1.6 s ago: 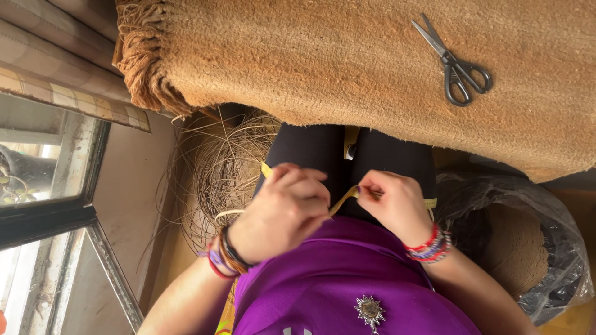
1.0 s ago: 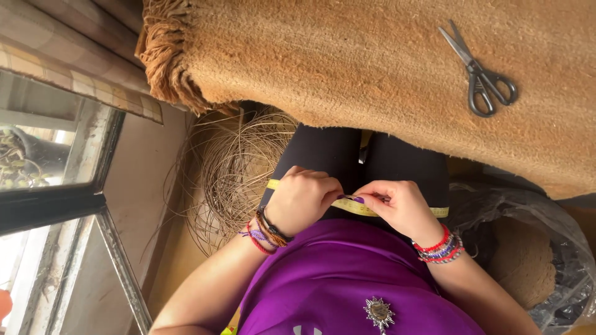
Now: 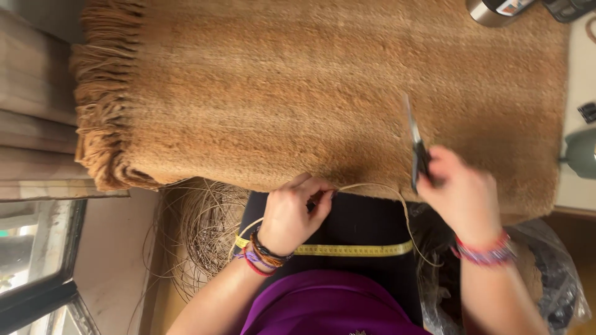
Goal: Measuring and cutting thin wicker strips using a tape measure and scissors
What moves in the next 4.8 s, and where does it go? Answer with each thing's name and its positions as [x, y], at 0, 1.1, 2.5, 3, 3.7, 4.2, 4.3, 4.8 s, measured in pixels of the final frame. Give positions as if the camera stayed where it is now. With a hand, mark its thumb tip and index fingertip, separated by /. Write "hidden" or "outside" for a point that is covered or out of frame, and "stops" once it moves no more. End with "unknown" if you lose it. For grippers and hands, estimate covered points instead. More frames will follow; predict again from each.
black-handled scissors: [418, 149] [347, 253] [387, 149] stops
bunch of thin wicker strips: [352, 186] [335, 235] [334, 204] [339, 216] [324, 195] [389, 242] [383, 214] [389, 237]
left hand: [329, 194]/[331, 192] [329, 243]/[330, 260] [336, 216]/[333, 229] [339, 201]/[338, 197] [204, 158]/[207, 158] [377, 249]/[377, 249] [330, 226]/[336, 224] [383, 274]/[377, 211]
right hand: [422, 179]/[429, 153] [344, 274]/[337, 260] [355, 215]/[346, 211] [342, 232]/[326, 242] [432, 233]/[418, 237] [399, 241]/[395, 239] [434, 223]/[421, 224] [409, 242]/[403, 240]

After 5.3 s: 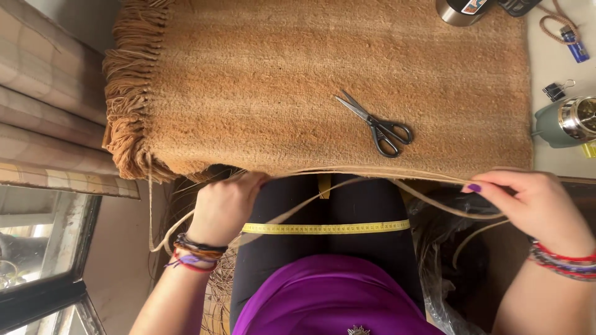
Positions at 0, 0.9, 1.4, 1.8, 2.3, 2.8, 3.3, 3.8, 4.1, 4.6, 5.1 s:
bunch of thin wicker strips: [363, 171] [369, 207] [362, 177] [372, 202] [260, 238] [344, 186] [343, 184] [324, 196] [338, 192] [359, 197] [330, 179]
left hand: [264, 183]/[265, 180] [363, 229]/[353, 169] [273, 187]/[269, 184] [351, 214]/[356, 210] [368, 222]/[366, 175] [285, 199]/[282, 156] [262, 192]/[279, 181] [307, 199]/[315, 196] [279, 196]/[289, 192] [352, 201]/[348, 205] [312, 187]/[312, 189]
right hand: [479, 189]/[471, 183] [396, 208]/[394, 208] [456, 188]/[455, 185] [393, 205]/[389, 203] [367, 202]/[375, 211] [419, 196]/[410, 194] [417, 195]/[413, 191] [338, 212]/[323, 185] [392, 200]/[382, 199] [369, 192]/[364, 193] [391, 147]/[393, 125]

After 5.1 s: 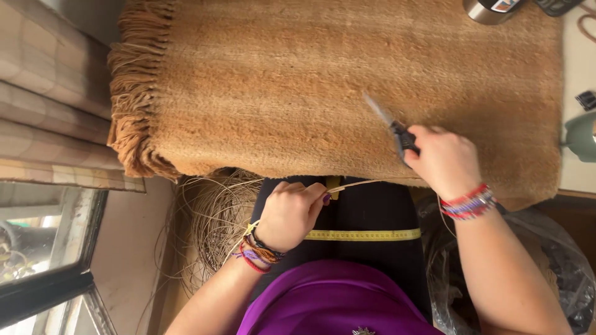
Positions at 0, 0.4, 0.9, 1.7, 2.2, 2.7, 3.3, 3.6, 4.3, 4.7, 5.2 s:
black-handled scissors: [398, 130] [372, 228] [356, 212] [365, 194] [385, 132] stops
bunch of thin wicker strips: [342, 188] [319, 181] [335, 201] [339, 188] [347, 169] [341, 165] [342, 173] [367, 202] [358, 189] [391, 210] [363, 197]
left hand: [322, 196]/[322, 197] [308, 187]/[301, 192] [327, 207]/[318, 209] [332, 199]/[340, 217] [342, 180]/[357, 191] [340, 171]/[358, 166] [341, 172]/[360, 177] [356, 214]/[370, 174] [237, 187]/[243, 179] [359, 222]/[362, 216] [281, 209]/[269, 171]
right hand: [407, 154]/[410, 131] [377, 224]/[362, 236] [351, 247]/[346, 219] [360, 227]/[360, 217] [364, 182]/[362, 177] [352, 186]/[342, 191] [354, 203]/[341, 217] [377, 209]/[387, 225] [466, 212]/[482, 227] [424, 215]/[416, 217] [459, 211]/[446, 214]

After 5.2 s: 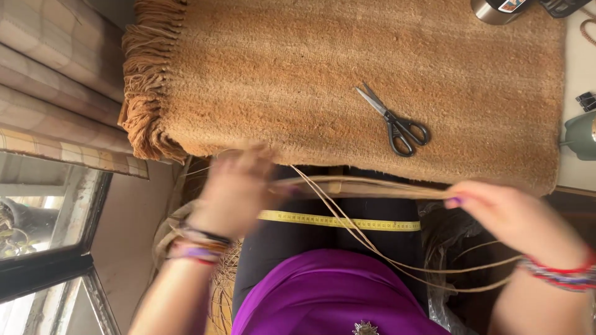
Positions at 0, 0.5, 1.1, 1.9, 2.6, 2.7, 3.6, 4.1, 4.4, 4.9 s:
bunch of thin wicker strips: [368, 187] [385, 184] [393, 191] [385, 187] [379, 186] [368, 182] [351, 192] [361, 195] [350, 195] [370, 182]
left hand: [289, 192]/[278, 156] [284, 190]/[297, 177] [348, 206]/[366, 188] [311, 196]/[338, 177] [301, 200]/[318, 182] [268, 192]/[285, 173] [321, 204]/[320, 159] [314, 200]/[323, 186] [316, 195]/[325, 191] [356, 189]/[352, 190]
right hand: [461, 202]/[449, 205] [486, 198]/[472, 201] [439, 201]/[427, 197] [452, 198]/[434, 198] [446, 196]/[435, 202] [460, 198]/[449, 201] [401, 199]/[397, 201] [414, 198]/[407, 207] [377, 198]/[379, 210] [398, 161]/[385, 150]

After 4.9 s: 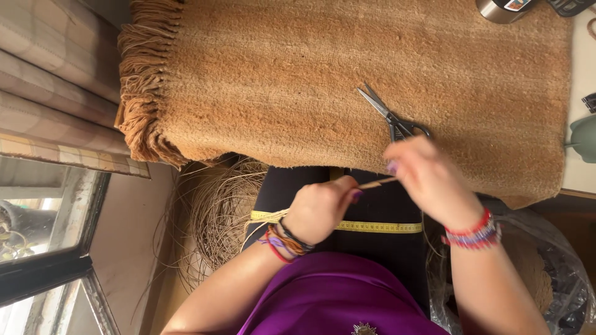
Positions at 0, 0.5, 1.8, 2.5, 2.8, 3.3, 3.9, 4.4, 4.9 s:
black-handled scissors: [393, 120] [413, 132] [375, 213] [385, 187] [405, 124] stops
bunch of thin wicker strips: [370, 185] [336, 168] [360, 205] [349, 192] [353, 189] [342, 160] [361, 170] [374, 179] [371, 184]
left hand: [355, 193]/[352, 194] [324, 175]/[332, 191] [354, 211]/[346, 229] [340, 202]/[339, 219] [341, 198]/[347, 213] [338, 160]/[352, 162] [360, 176]/[371, 188] [372, 187]/[381, 192] [373, 192]/[382, 201]
right hand: [398, 164]/[385, 152] [423, 161]/[422, 138] [382, 244]/[371, 234] [387, 226]/[379, 208] [415, 149]/[416, 126] [354, 197]/[349, 208] [377, 176]/[377, 147] [370, 177]/[366, 157] [372, 182]/[364, 165]

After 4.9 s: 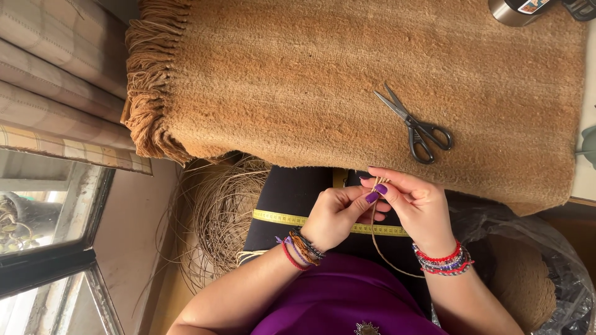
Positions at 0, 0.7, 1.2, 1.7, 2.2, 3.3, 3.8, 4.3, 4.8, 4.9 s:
bunch of thin wicker strips: [378, 186] [378, 180] [360, 190] [395, 208] [367, 189] [293, 235] [368, 170] [399, 202] [381, 208] [294, 214]
left hand: [380, 194]/[389, 204] [383, 181]/[389, 188] [287, 161]/[303, 163] [399, 223]/[403, 172] [258, 178]/[263, 166] [395, 244]/[387, 188] [240, 161]/[235, 157] [343, 211]/[362, 194] [386, 240]/[382, 173] [397, 222]/[391, 186]
right hand: [379, 184]/[372, 167] [374, 200]/[368, 216] [427, 219]/[438, 233] [398, 208]/[404, 214] [475, 212]/[485, 228] [390, 233]/[400, 236] [492, 202]/[498, 219] [453, 214]/[445, 210] [403, 215]/[409, 217] [400, 217]/[406, 216]

